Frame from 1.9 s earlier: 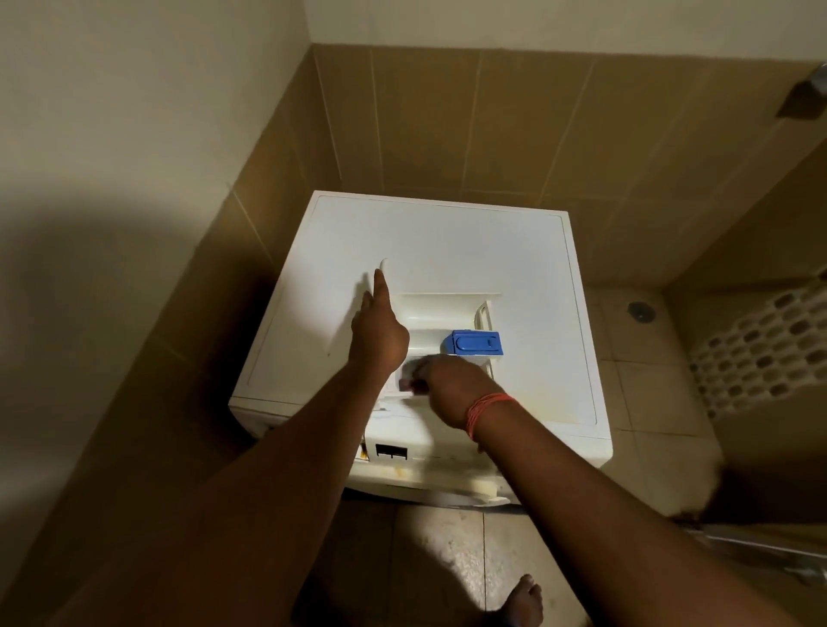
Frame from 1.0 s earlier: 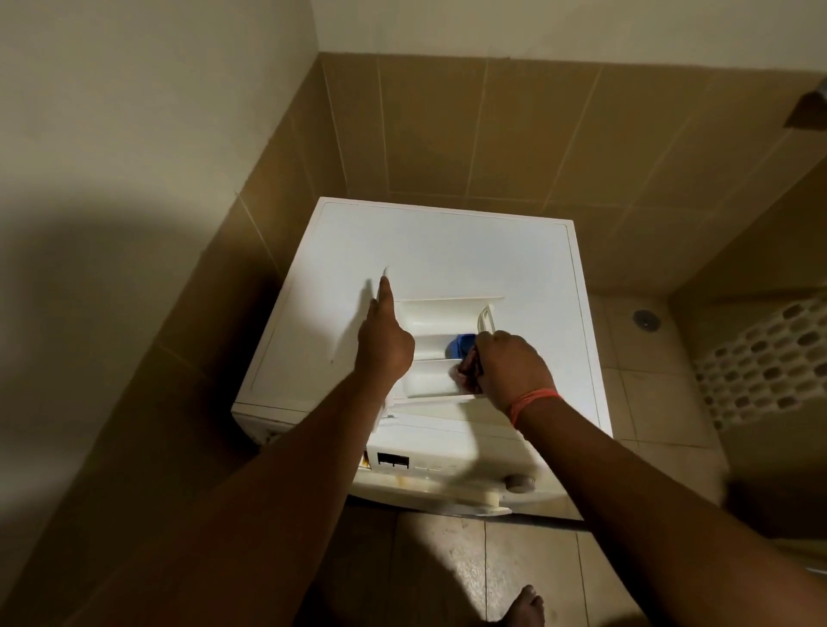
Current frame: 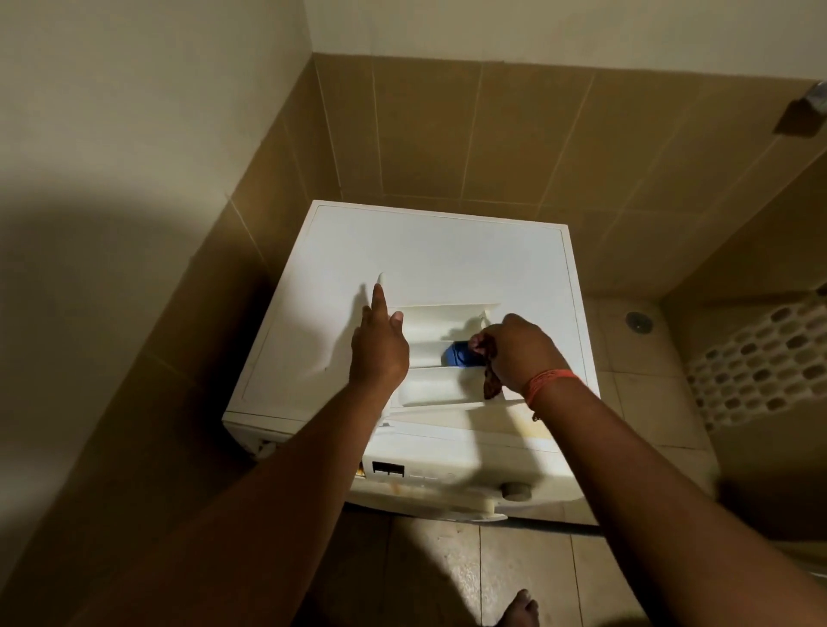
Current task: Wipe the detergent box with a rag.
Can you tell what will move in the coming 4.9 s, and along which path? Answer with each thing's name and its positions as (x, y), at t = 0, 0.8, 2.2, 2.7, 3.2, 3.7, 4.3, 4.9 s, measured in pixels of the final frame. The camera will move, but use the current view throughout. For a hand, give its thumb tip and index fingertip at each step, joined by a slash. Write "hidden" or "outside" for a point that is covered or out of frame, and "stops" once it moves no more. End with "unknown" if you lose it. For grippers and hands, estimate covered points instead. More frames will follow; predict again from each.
red checkered rag: (488, 362) (416, 370) (413, 358) (426, 300) (407, 338) (458, 344) (437, 335) (448, 336)
left hand: (395, 313)/(375, 281) (397, 304)/(384, 283) (392, 297)/(385, 277) (376, 296)/(382, 283) (376, 295)/(383, 281) (400, 305)/(383, 285) (388, 339)/(384, 277) (389, 343)/(386, 273)
right hand: (499, 364)/(484, 347) (417, 375)/(410, 375) (414, 354)/(414, 355) (447, 288)/(436, 286) (414, 354)/(395, 344) (482, 337)/(452, 327) (449, 337)/(439, 344) (455, 331)/(447, 330)

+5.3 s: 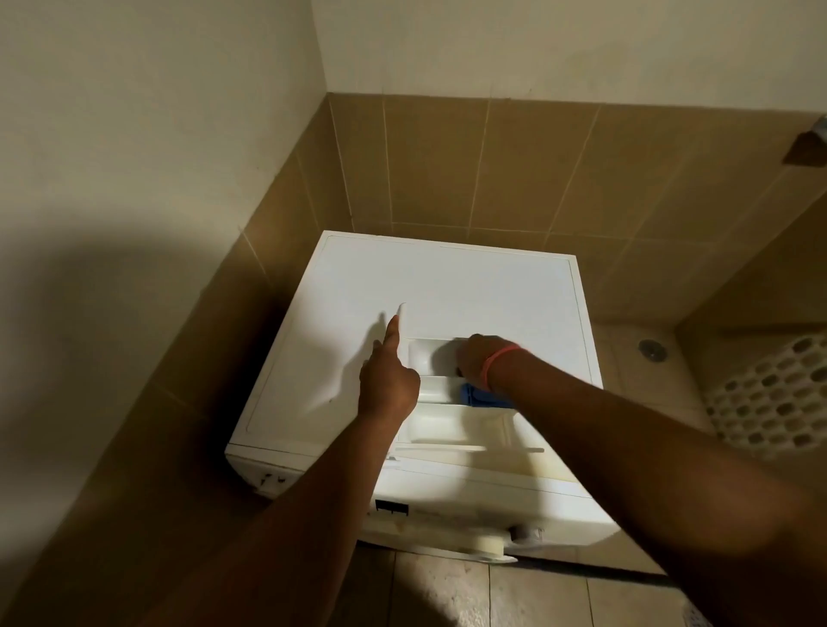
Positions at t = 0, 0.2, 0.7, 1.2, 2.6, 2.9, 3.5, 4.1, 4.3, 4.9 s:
white detergent drawer with blue insert: (452, 392) (451, 391) (453, 393) (451, 392) (460, 391) (459, 392) (466, 393) stops
red checkered rag: (434, 364) (424, 362) (431, 359) (415, 355) (478, 359) (426, 352) (493, 355) (514, 375) (528, 365) (555, 369)
left hand: (396, 379)/(397, 305) (400, 373)/(395, 306) (401, 373)/(398, 305) (405, 373)/(400, 310) (404, 378)/(407, 305) (411, 370)/(404, 309) (409, 378)/(410, 309) (412, 377)/(409, 315) (412, 377)/(414, 311) (412, 379)/(416, 312)
right hand: (464, 362)/(463, 359) (440, 369)/(420, 370) (437, 376)/(439, 364) (425, 356)/(427, 337) (489, 352)/(480, 320) (432, 346)/(424, 302) (509, 353)/(497, 331) (535, 394)/(512, 368) (546, 375)/(525, 361) (555, 379)/(552, 357)

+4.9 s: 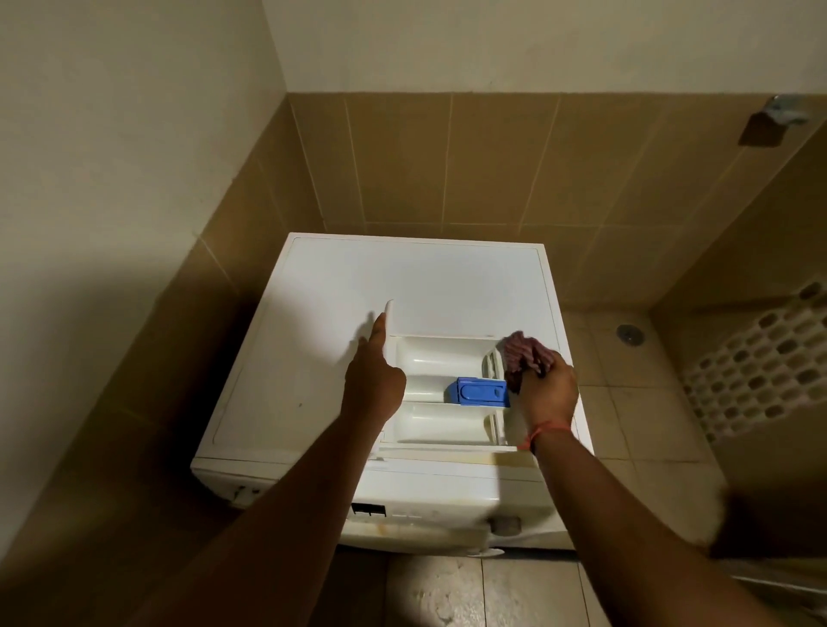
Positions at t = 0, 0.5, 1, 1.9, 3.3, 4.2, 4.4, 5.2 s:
white detergent drawer with blue insert: (439, 390) (441, 388) (436, 380) (429, 370) (425, 377) stops
red checkered rag: (523, 357) (533, 432) (535, 408) (510, 394) (390, 336) (387, 331) (383, 333) (420, 331)
left hand: (379, 376)/(379, 308) (379, 373)/(377, 308) (378, 372)/(371, 306) (379, 389)/(343, 315) (362, 291)/(361, 270) (356, 289)/(366, 269) (348, 285)/(359, 268) (353, 288)/(367, 273)
right hand: (525, 367)/(520, 345) (545, 455)/(511, 434) (530, 419)/(516, 396) (519, 409)/(500, 386) (388, 347)/(390, 322) (406, 347)/(395, 334) (398, 343)/(385, 321) (431, 356)/(419, 336)

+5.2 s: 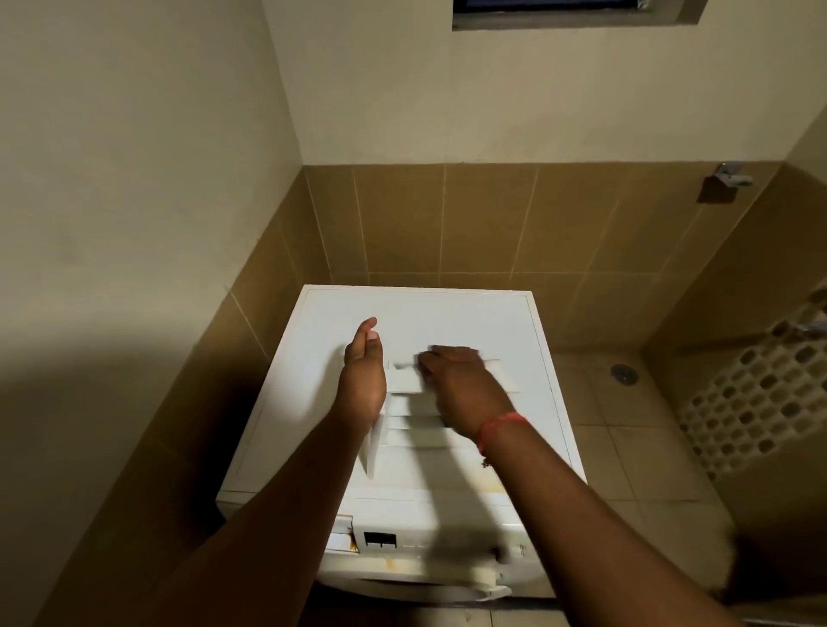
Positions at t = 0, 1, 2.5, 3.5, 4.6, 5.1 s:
white detergent drawer with blue insert: (433, 411) (439, 411) (453, 403) (447, 423) stops
red checkered rag: (425, 368) (465, 386) (527, 414) (418, 410) (451, 389) (491, 393)
left hand: (369, 333)/(380, 320) (383, 336)/(388, 326) (395, 379)/(399, 367) (399, 395)/(373, 374) (399, 415)/(388, 373) (396, 417)/(389, 372)
right hand: (435, 390)/(424, 373) (425, 362)/(432, 374) (523, 388)/(504, 399) (423, 423)/(413, 421) (462, 394)/(454, 392) (503, 402)/(497, 405)

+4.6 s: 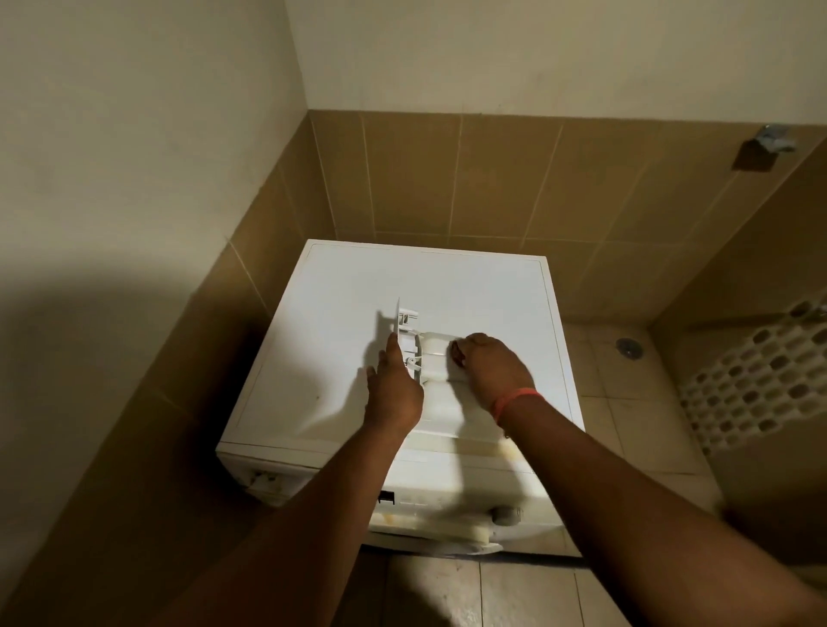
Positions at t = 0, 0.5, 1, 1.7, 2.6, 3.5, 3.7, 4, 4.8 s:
red checkered rag: (457, 353) (499, 359) (478, 352) (423, 330) (491, 345) (466, 360) (470, 358) (495, 366) (417, 321)
right hand: (469, 358)/(461, 356) (511, 368)/(504, 371) (490, 346)/(476, 357) (426, 338)/(421, 338) (482, 336)/(487, 345) (474, 368)/(453, 353) (480, 368)/(467, 366) (498, 365)/(482, 360) (417, 326)/(407, 328)

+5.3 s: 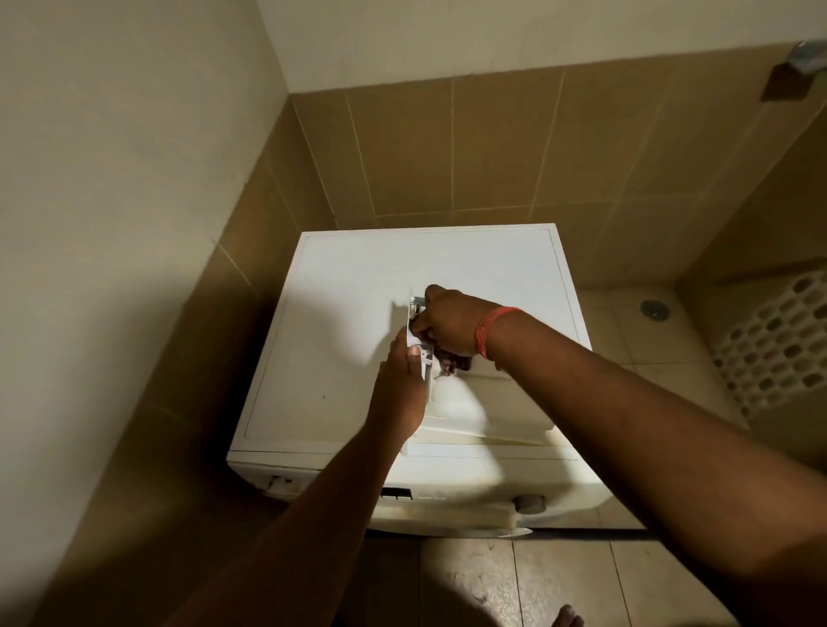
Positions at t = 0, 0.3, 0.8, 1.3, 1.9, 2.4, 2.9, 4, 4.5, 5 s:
white detergent drawer with blue insert: (474, 383) (479, 383) (479, 379) (472, 379) (477, 379) (471, 385) (473, 396) (467, 392) (424, 366) (429, 350)
red checkered rag: (448, 359) (458, 359) (423, 365) (479, 354) (488, 351) (437, 318) (398, 337) (405, 334) (424, 293) (469, 284)
left hand: (411, 346)/(407, 323) (412, 346)/(409, 323) (393, 340)/(431, 344) (418, 346)/(411, 330) (422, 354)/(419, 324) (427, 354)/(422, 325) (421, 370)/(425, 378) (411, 395)/(430, 376) (382, 373)/(401, 387) (382, 329)/(397, 337)
right hand: (434, 333)/(425, 338) (426, 329)/(432, 334) (415, 383)/(410, 360) (491, 356)/(473, 337) (494, 359)/(478, 349) (443, 315)/(429, 305) (408, 337)/(397, 333) (412, 368)/(403, 327) (420, 314)/(423, 288) (469, 311)/(462, 275)

